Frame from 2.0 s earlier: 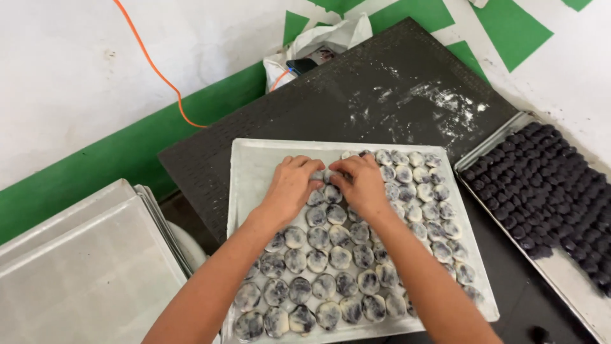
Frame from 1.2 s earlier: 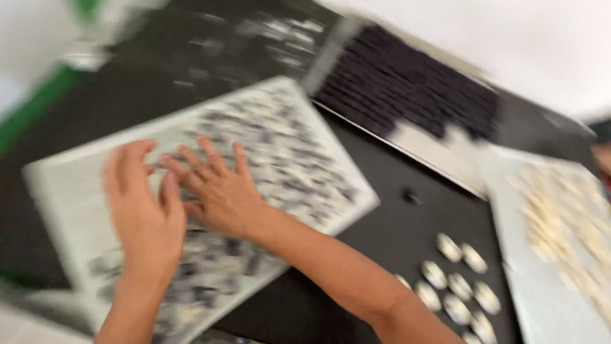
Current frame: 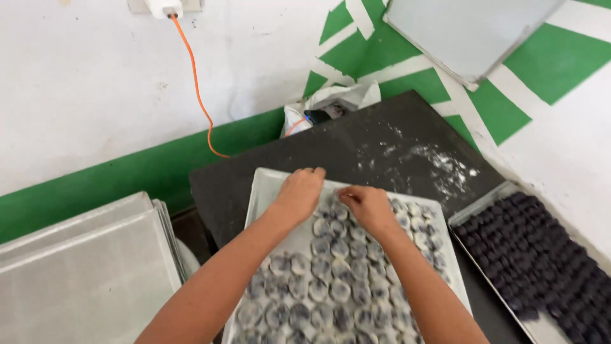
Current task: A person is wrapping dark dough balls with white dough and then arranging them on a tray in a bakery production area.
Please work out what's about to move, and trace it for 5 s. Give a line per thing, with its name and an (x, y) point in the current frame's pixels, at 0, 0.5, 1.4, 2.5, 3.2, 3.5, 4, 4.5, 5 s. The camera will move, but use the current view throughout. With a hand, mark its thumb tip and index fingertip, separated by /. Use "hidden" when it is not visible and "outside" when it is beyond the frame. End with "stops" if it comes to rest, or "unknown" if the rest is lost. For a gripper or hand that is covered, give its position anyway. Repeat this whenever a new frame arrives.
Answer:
filled white dough round: (381, 307) (329, 189) (326, 192) stops
filled white dough round: hidden hidden hidden hidden outside outside outside (276, 238) (284, 244)
filled white dough round: hidden hidden hidden hidden outside outside outside (298, 240) (299, 245)
left hand: (317, 186)/(317, 180) (330, 186)/(325, 181) (318, 210)/(314, 197) (310, 281)/(314, 262) outside outside outside (279, 233)/(281, 224) (288, 244)/(281, 234)
right hand: (341, 198)/(341, 194) (339, 190)/(341, 182) (338, 225)/(352, 202) (305, 250)/(327, 216) outside outside outside (304, 231)/(301, 226) (304, 243)/(299, 232)

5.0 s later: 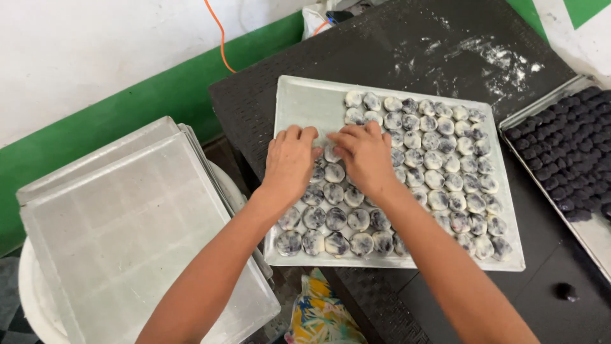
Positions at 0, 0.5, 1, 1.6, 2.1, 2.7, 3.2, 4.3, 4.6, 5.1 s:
filled white dough round: hidden hidden outside outside (314, 126) (318, 129) hidden hidden (310, 142) (310, 142)
filled white dough round: outside outside outside (548, 337) (329, 129) hidden hidden hidden (330, 142) (330, 142)
filled white dough round: hidden hidden outside outside outside outside outside (355, 161) (309, 113) (312, 115)
filled white dough round: hidden hidden outside outside outside outside outside (380, 179) (326, 117) (325, 114)
left hand: (320, 150)/(313, 141) (312, 140)/(315, 125) (530, 335)/(532, 327) outside (306, 121)/(306, 119) (321, 136)/(320, 121) (411, 186)/(403, 167) (332, 164)/(335, 155) (306, 109)/(310, 98) (316, 127)/(319, 107)
right hand: (337, 149)/(331, 139) (307, 183)/(331, 147) (492, 272)/(484, 263) outside (336, 128)/(333, 124) (312, 166)/(333, 129) (323, 193)/(349, 148) (375, 177)/(382, 161) (330, 110)/(327, 102) (325, 114)/(330, 108)

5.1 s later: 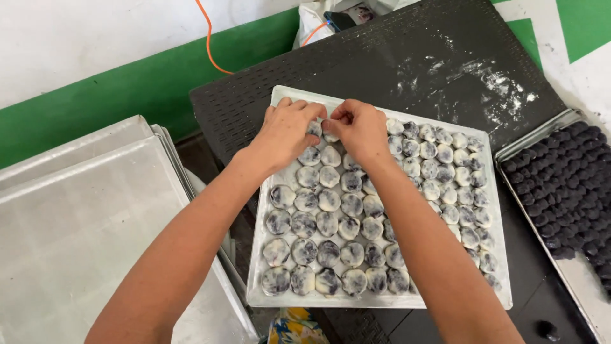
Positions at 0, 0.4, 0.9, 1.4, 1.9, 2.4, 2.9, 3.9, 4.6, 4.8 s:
filled white dough round: (314, 129) (317, 129) (314, 133) (311, 138) stops
filled white dough round: (330, 131) hidden hidden hidden (329, 144) stops
filled white dough round: hidden hidden outside outside outside (307, 112) (315, 115) hidden hidden (310, 120)
filled white dough round: hidden hidden outside outside outside (345, 118) (336, 117) hidden hidden (331, 123)
filled white dough round: hidden hidden outside outside hidden hidden hidden hidden outside (397, 277)
left hand: (317, 141)/(321, 119) (324, 134)/(326, 121) (409, 156)/(424, 124) outside outside (305, 108)/(313, 100) (321, 117)/(317, 108) outside outside (400, 316)/(408, 302)
right hand: (326, 126)/(332, 120) (306, 161)/(329, 124) (321, 196)/(348, 149) outside outside (340, 114)/(335, 107) (334, 117)/(335, 109) outside/(500, 317) unknown

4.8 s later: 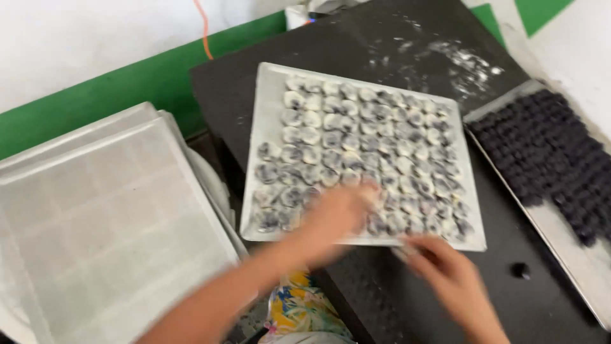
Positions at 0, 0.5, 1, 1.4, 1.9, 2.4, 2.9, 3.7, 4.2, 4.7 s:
filled white dough round: (370, 195) (239, 100) (250, 94) (246, 93) (271, 99) (272, 108) hidden hidden hidden (263, 111)
filled white dough round: (401, 251) (262, 117) (263, 125) stops
filled white dough round: hidden hidden hidden hidden hidden hidden hidden outside outside (475, 302)
left hand: (370, 216)/(378, 208) (241, 99)/(245, 91) (252, 96)/(257, 90) (247, 97)/(253, 90) (274, 106)/(278, 95) (273, 116)/(280, 103) (243, 86)/(246, 62) (414, 184)/(409, 177) outside (401, 258)/(416, 261)
right hand: (413, 255)/(404, 245) (265, 120)/(259, 108) (266, 135)/(268, 118) (267, 117)/(280, 122) (260, 146)/(271, 115) (263, 140)/(285, 103) (244, 140)/(270, 99) outside outside (476, 305)/(481, 292)

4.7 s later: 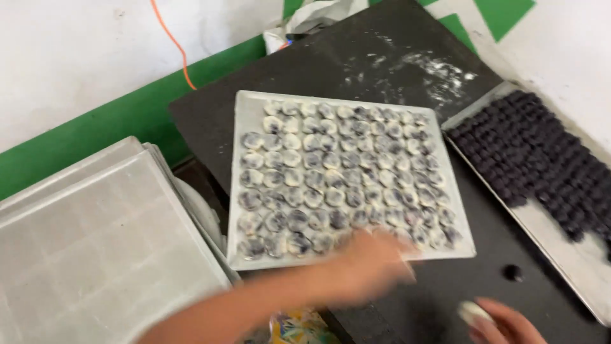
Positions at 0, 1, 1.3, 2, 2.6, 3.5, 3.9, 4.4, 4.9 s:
metal tray of filled dough rounds: (344, 177) (344, 177) (344, 177) (344, 177) (332, 203) (359, 194) (344, 191) (344, 195) (354, 209)
filled white dough round: hidden (250, 120) (258, 120) (279, 120) stops
filled white dough round: (473, 313) (253, 104) (262, 104) (285, 103) stops
left hand: (394, 277)/(408, 278) (256, 128)/(253, 115) (227, 105)/(228, 91) (209, 123)/(211, 117) (192, 195)/(193, 209) unknown
right hand: (474, 317)/(476, 303) (253, 103)/(253, 98) (239, 132)/(252, 101) (444, 209)/(469, 197) (439, 291)/(441, 276) (449, 284)/(462, 261) (447, 285)/(461, 265) (478, 298)/(466, 270) (466, 290)/(462, 269)

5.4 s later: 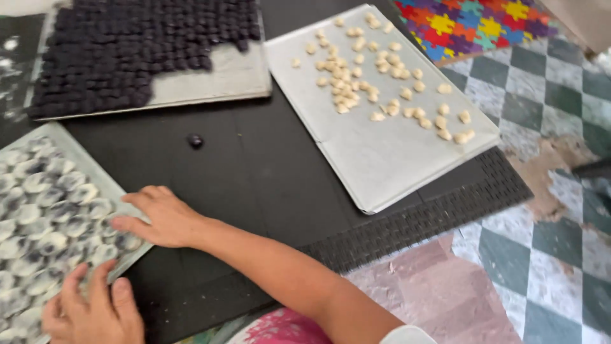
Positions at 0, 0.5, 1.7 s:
metal tray of filled dough rounds: (43, 229) (97, 228) outside
left hand: (117, 276)/(108, 265) (143, 267)/(129, 255) outside
right hand: (120, 220)/(123, 196) (328, 171)/(314, 151) (216, 93)/(225, 94)

